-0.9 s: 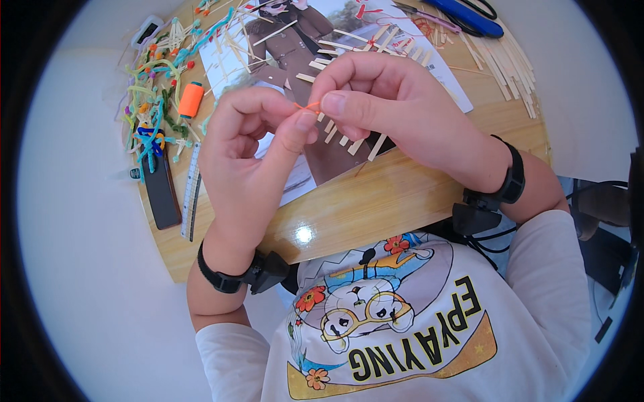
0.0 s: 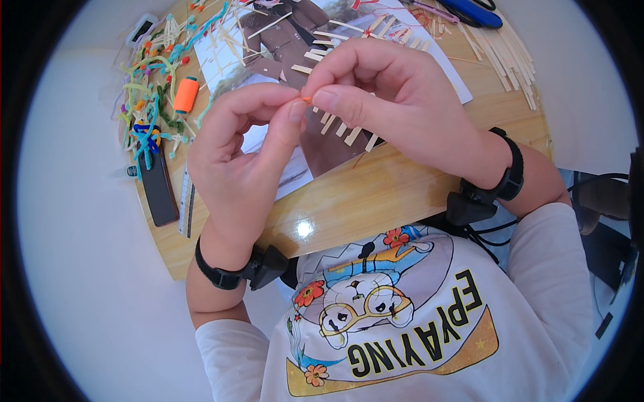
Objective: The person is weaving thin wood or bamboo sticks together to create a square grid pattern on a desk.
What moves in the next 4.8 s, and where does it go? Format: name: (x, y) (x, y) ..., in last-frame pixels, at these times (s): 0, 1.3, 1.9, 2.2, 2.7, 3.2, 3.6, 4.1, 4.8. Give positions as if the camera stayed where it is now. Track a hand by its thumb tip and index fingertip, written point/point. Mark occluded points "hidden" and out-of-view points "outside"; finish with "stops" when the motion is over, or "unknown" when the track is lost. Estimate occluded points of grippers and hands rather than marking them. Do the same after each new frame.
short piece of orange thread: (306, 99) (306, 96) (307, 83) (301, 80) (306, 97) (308, 94) (300, 82) (328, 101) (309, 98)
left hand: (297, 113)/(286, 96) (300, 108)/(297, 95) (288, 95)/(284, 88) (280, 95)/(278, 89) (294, 101)/(289, 98) (296, 99)/(294, 95) (284, 91)/(284, 57) (315, 112)/(307, 92) (309, 122)/(316, 107)
right hand: (324, 102)/(313, 96) (325, 106)/(317, 89) (335, 83)/(338, 74) (332, 70)/(330, 61) (324, 102)/(312, 87) (318, 103)/(309, 96) (323, 73)/(305, 90) (320, 76)/(302, 104) (321, 89)/(296, 116)

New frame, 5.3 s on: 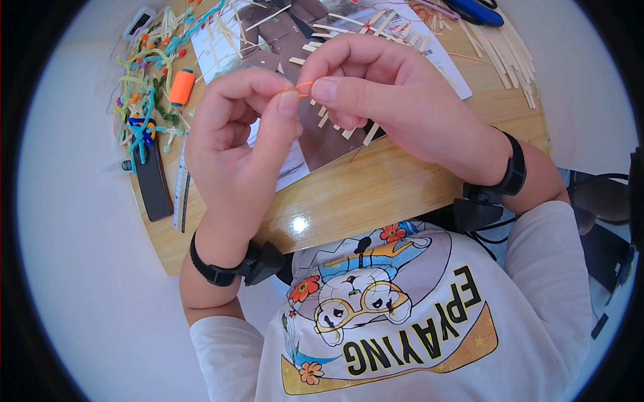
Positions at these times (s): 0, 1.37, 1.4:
left hand: (293, 104)/(275, 84) (298, 100)/(298, 84) (297, 100)/(296, 85)
right hand: (322, 96)/(302, 91) (325, 101)/(318, 90) (324, 100)/(318, 89)

